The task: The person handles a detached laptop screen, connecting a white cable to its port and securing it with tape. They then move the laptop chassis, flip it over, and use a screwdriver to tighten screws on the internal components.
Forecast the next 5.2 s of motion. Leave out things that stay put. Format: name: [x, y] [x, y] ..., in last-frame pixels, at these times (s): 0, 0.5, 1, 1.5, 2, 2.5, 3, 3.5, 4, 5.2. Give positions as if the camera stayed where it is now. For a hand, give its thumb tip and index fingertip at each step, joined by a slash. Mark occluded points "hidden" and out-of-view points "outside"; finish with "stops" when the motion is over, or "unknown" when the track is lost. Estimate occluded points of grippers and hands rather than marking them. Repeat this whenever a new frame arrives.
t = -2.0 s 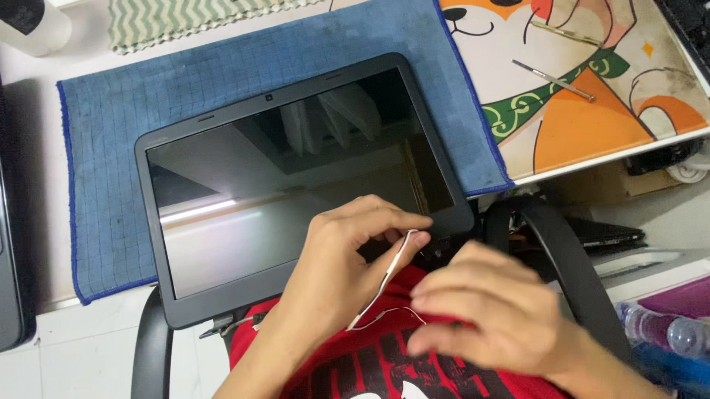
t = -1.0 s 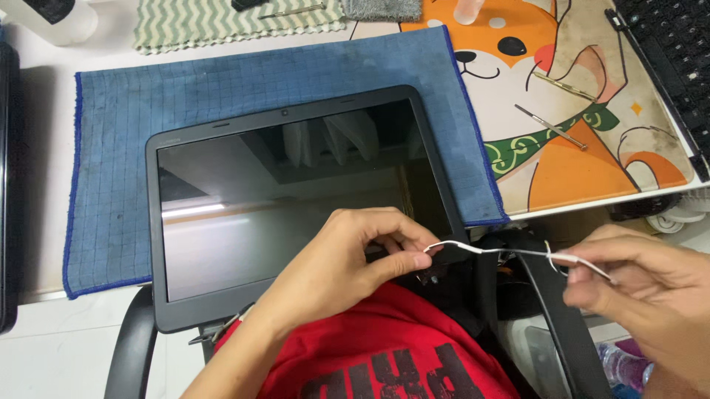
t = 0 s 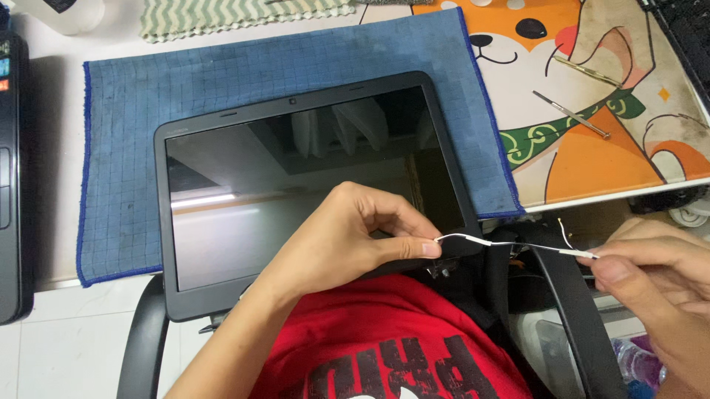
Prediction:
thin white cable: [521, 245] [520, 249] [535, 237] [540, 242] [537, 247] [540, 236] [553, 245] [549, 234] [549, 238] [562, 234]
left hand: [441, 257]/[440, 251] [440, 243]/[438, 250] [461, 271]/[463, 244] [466, 239]/[464, 242] [449, 251]/[458, 250] [462, 231]/[465, 232] [492, 252]/[493, 255] [499, 224]/[494, 230] [501, 236]/[496, 235] [538, 236]/[543, 236]
right hand: [601, 264]/[592, 261] [578, 273]/[585, 259] [590, 260]/[595, 242] [585, 260]/[589, 239] [585, 262]/[591, 240] [582, 260]/[588, 239] [589, 262]/[597, 242] [583, 259]/[582, 239] [582, 255]/[583, 237] [576, 255]/[587, 235]

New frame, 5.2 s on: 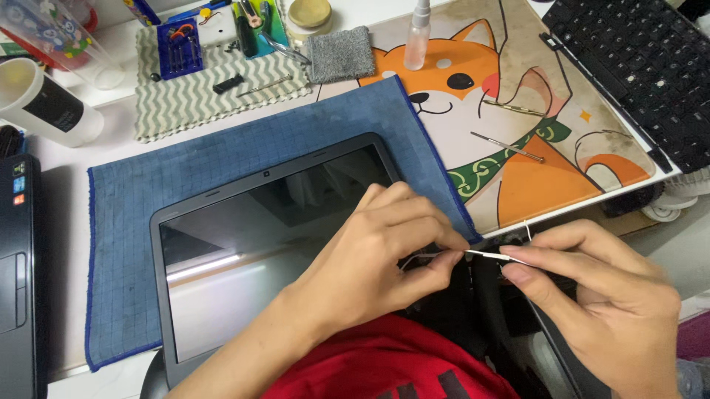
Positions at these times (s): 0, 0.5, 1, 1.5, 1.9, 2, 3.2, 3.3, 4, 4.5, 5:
thin white cable: [486, 255] [503, 263] [506, 265] [499, 252] [501, 249] [520, 245] [513, 231] [513, 228] [528, 240] [530, 221] [564, 227]
left hand: [460, 261]/[462, 260] [492, 274]/[492, 271] [489, 273]/[480, 275] [492, 247]/[481, 247] [493, 249]/[469, 245] [492, 242]/[467, 246] [449, 262]/[446, 267] [445, 257]/[441, 264] [438, 260]/[433, 269] [429, 260]/[426, 268] [582, 258]/[579, 237]
right hand: [510, 270]/[512, 252] [507, 267]/[511, 252] [505, 268]/[514, 254] [505, 261]/[518, 256] [513, 254]/[524, 248] [516, 252]/[551, 236] [552, 242]/[530, 225] [556, 238]/[537, 219] [559, 256]/[567, 249] [551, 238]/[550, 228] [505, 254]/[494, 254]

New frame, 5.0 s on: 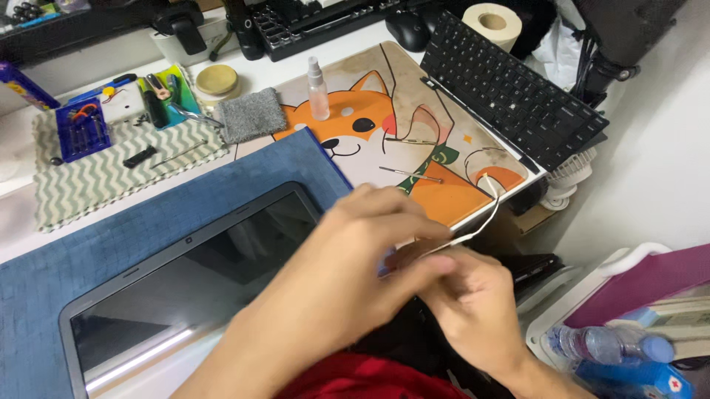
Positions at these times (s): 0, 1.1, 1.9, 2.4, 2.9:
black Dell laptop screen: [216, 316] [216, 316] [216, 316] [216, 316] [239, 310]
thin white cable: [455, 241] [470, 251] [458, 262] [439, 246] [382, 351]
left hand: [448, 269]/[448, 252] [465, 272]/[461, 281] [445, 293]/[444, 282] outside outside
right hand: [412, 275]/[404, 277] [481, 254]/[478, 211] [477, 255]/[465, 214] [510, 194]/[508, 175] [399, 250]/[394, 237]

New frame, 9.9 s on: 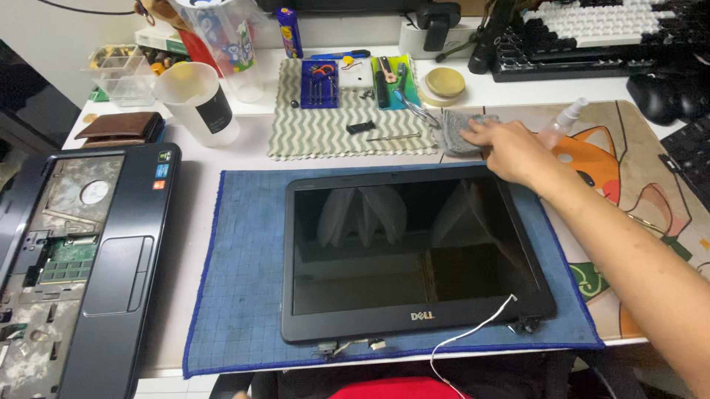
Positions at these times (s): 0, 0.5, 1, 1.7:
right hand: [498, 158]/[459, 137] [473, 160]/[434, 120] [456, 184]/[420, 170] [343, 279]/[310, 279]

